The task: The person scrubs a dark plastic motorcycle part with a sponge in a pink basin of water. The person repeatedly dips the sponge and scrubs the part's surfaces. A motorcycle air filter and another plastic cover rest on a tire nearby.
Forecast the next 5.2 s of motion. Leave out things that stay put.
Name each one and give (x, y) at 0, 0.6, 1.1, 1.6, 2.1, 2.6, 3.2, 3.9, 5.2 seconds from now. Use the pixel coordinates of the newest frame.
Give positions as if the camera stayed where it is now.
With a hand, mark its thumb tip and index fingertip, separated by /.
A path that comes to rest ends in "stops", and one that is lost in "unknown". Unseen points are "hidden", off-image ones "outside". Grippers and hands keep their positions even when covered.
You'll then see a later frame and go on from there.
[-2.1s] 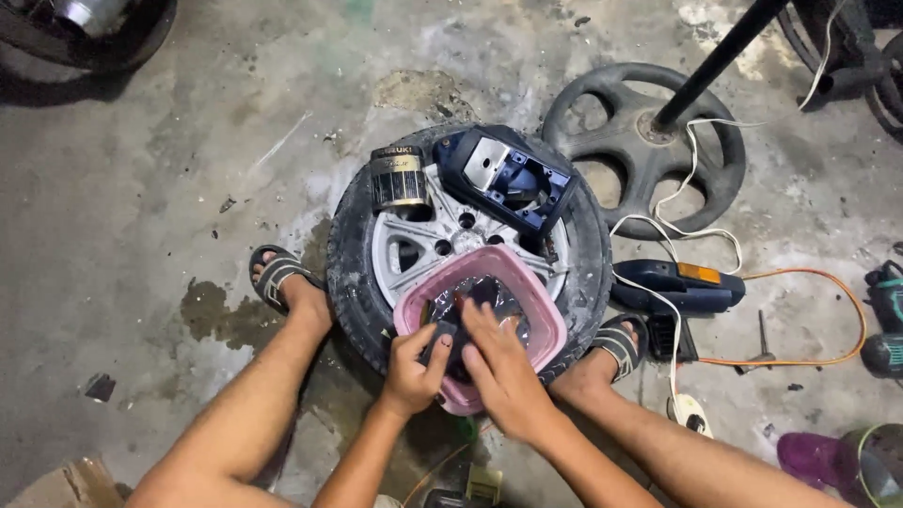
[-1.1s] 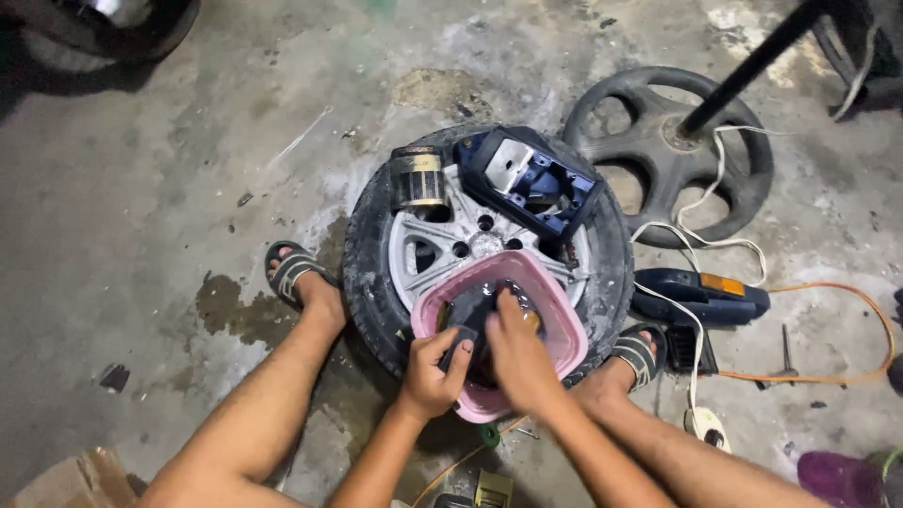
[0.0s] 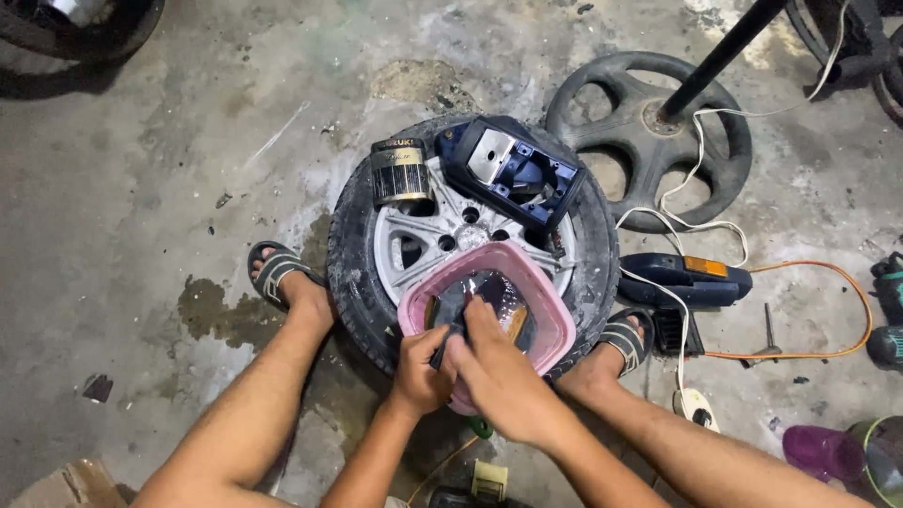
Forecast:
right hand: (449, 339)/(472, 300) (479, 270)/(499, 272) (462, 298)/(485, 289) (455, 325)/(476, 292) (478, 273)/(491, 269) (472, 316)/(487, 292) (485, 279)/(499, 271) (481, 281)/(499, 277) (454, 372)/(469, 309)

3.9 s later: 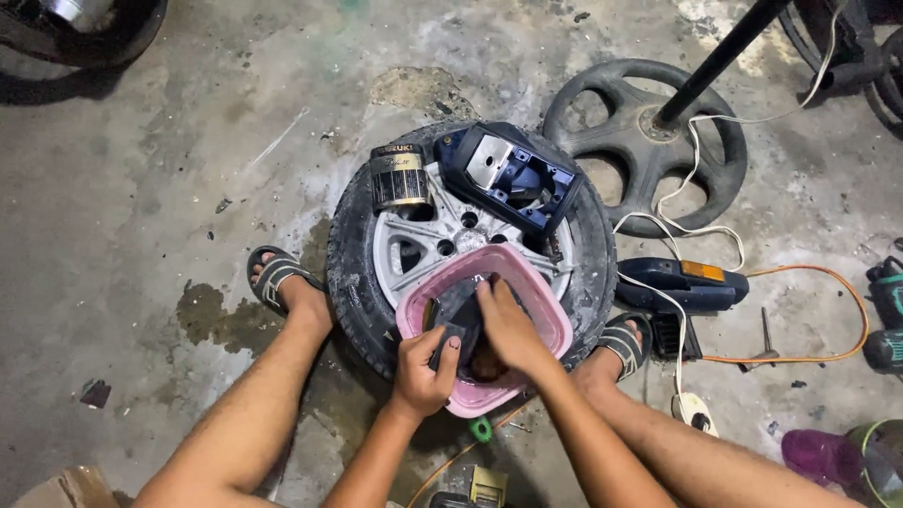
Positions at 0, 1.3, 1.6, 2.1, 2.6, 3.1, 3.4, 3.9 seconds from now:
left hand: (454, 338)/(445, 361) (448, 338)/(444, 358) (447, 337)/(435, 361) (443, 336)/(452, 350) stops
right hand: (480, 282)/(498, 279) (454, 373)/(468, 311) (475, 311)/(489, 288) (440, 383)/(464, 313) (484, 321)/(493, 287) (485, 297)/(498, 288) (467, 327)/(490, 288) (424, 429)/(455, 335)

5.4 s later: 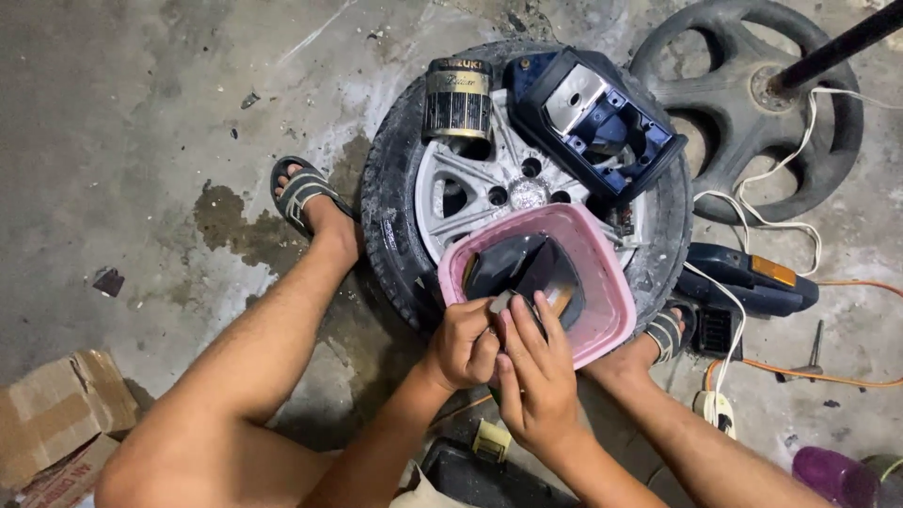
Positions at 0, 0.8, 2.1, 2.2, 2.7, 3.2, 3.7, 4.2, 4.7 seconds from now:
dark plastic motorcycle part: (515, 285) (513, 285) (527, 299) (528, 289) (517, 281) (519, 283) (529, 286) (536, 284) (523, 297)
thin maroon and grey scrubbing sponge: (504, 302) (516, 304) (560, 254) (570, 250) (523, 296) (532, 280) (564, 285) (565, 287) (535, 287)
left hand: (493, 326)/(498, 333) (493, 328)/(495, 335) (499, 334)/(493, 343) (498, 331)/(491, 340) (500, 329)/(492, 337) (510, 325)/(515, 331) (531, 310)/(519, 309) (545, 312)/(536, 293) (520, 331)/(539, 318)
right hand: (505, 360)/(504, 318) (509, 346)/(518, 298) (553, 277)/(541, 273) (571, 272)/(572, 308) (521, 332)/(522, 287) (519, 309)/(524, 273) (554, 298)/(569, 272) (544, 304)/(555, 274) (527, 328)/(532, 287)

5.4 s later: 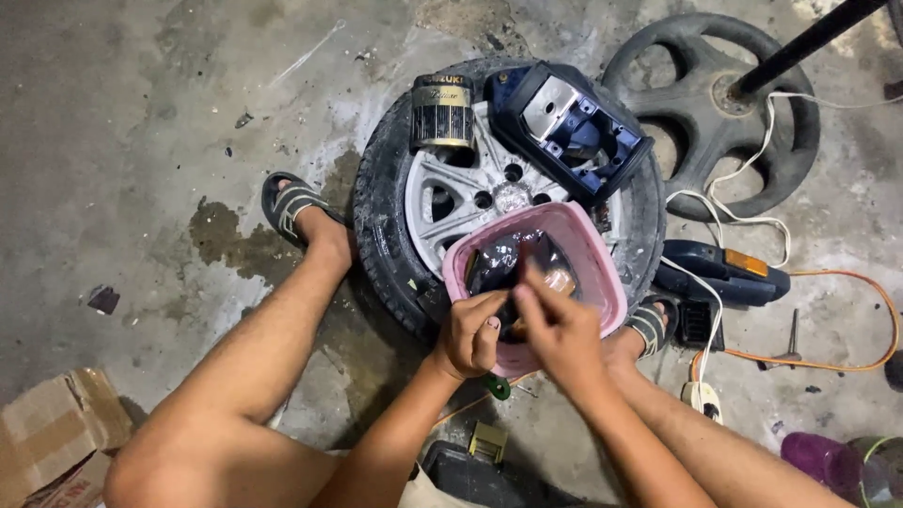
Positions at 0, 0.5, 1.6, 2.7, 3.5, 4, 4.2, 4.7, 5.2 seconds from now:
dark plastic motorcycle part: (508, 288) (511, 285) (509, 279) (517, 271) (512, 271) (516, 269) (525, 284) (522, 282) (513, 279)
thin maroon and grey scrubbing sponge: (528, 264) (536, 257) (522, 270) (529, 287) (528, 286) (526, 287) (567, 266) (553, 277) (535, 287)
left hand: (499, 315)/(529, 295) (499, 318)/(518, 300) (496, 315)/(512, 323) (499, 319)/(511, 319) (495, 312)/(508, 322) (495, 314)/(502, 327) (496, 317)/(521, 299) stops
right hand: (506, 306)/(511, 275) (506, 299)/(512, 272) (505, 309)/(515, 284) (505, 342)/(520, 299) (511, 337)/(513, 305) (507, 337)/(508, 305) (575, 282)/(567, 284) (549, 275)/(554, 267) (531, 317)/(521, 300)

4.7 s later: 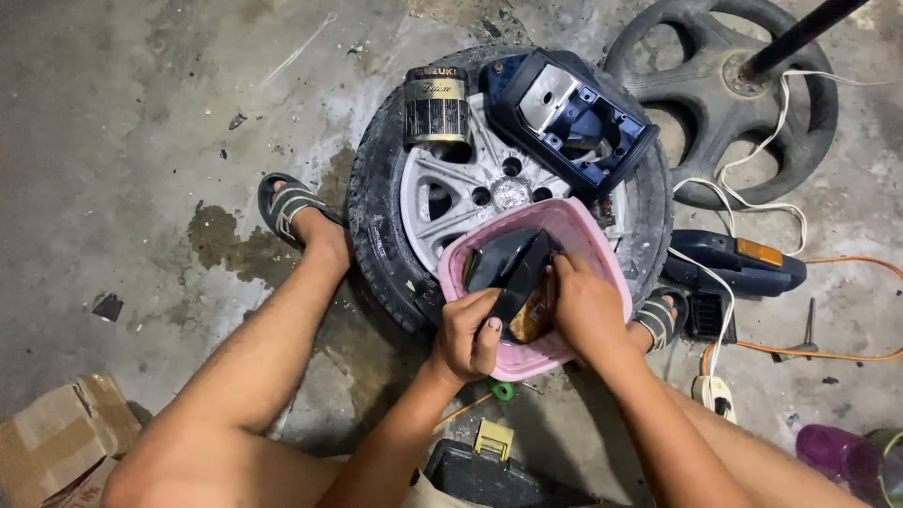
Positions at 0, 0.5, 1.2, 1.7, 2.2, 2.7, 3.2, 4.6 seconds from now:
thin maroon and grey scrubbing sponge: (553, 274) (530, 289) (521, 285) (520, 289) (546, 272) (530, 295) hidden hidden
left hand: (495, 321)/(517, 303) (493, 316)/(518, 301) (491, 315)/(519, 300) (491, 325)/(517, 310) (492, 323)/(513, 310) (493, 321)/(512, 310) (490, 321)/(496, 322) (498, 311)/(506, 293)
right hand: (549, 272)/(554, 262) (528, 320)/(516, 304) (513, 322)/(500, 310) (518, 312)/(510, 299) (558, 274)/(547, 269) (527, 312)/(520, 293) (511, 325)/(490, 314) (538, 294)/(524, 269)

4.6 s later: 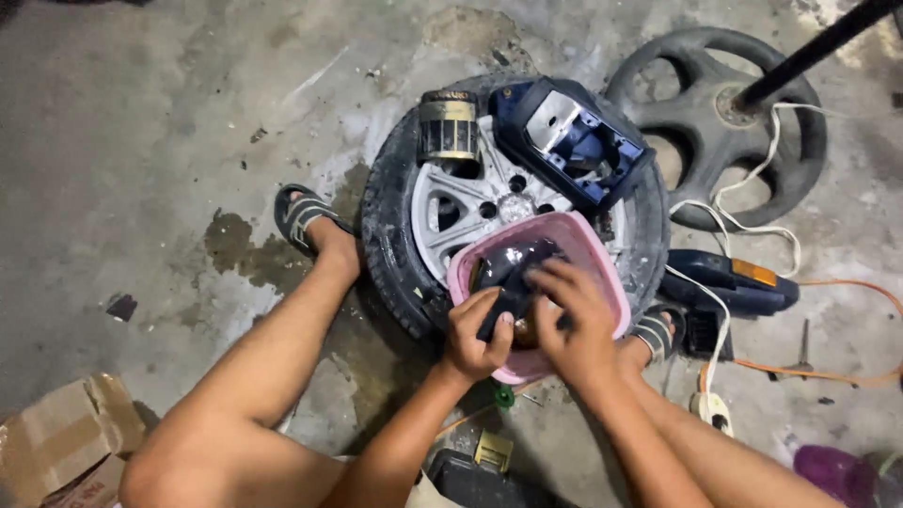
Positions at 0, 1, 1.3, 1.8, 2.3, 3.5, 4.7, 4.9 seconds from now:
thin maroon and grey scrubbing sponge: hidden (501, 305) (520, 315) (532, 286) hidden (546, 251) (522, 292) (522, 294)
left hand: (505, 312)/(512, 297) (482, 317)/(490, 291) (487, 309)/(496, 290) (488, 311)/(501, 302) (489, 314)/(504, 317) (494, 316)/(506, 290) (486, 324)/(500, 294) (493, 314)/(501, 289)
right hand: (542, 297)/(530, 274) (516, 330)/(502, 302) (526, 311)/(512, 284) (536, 302)/(524, 276) (524, 323)/(516, 296) (549, 259)/(544, 253) (539, 311)/(520, 294) (539, 305)/(518, 292)

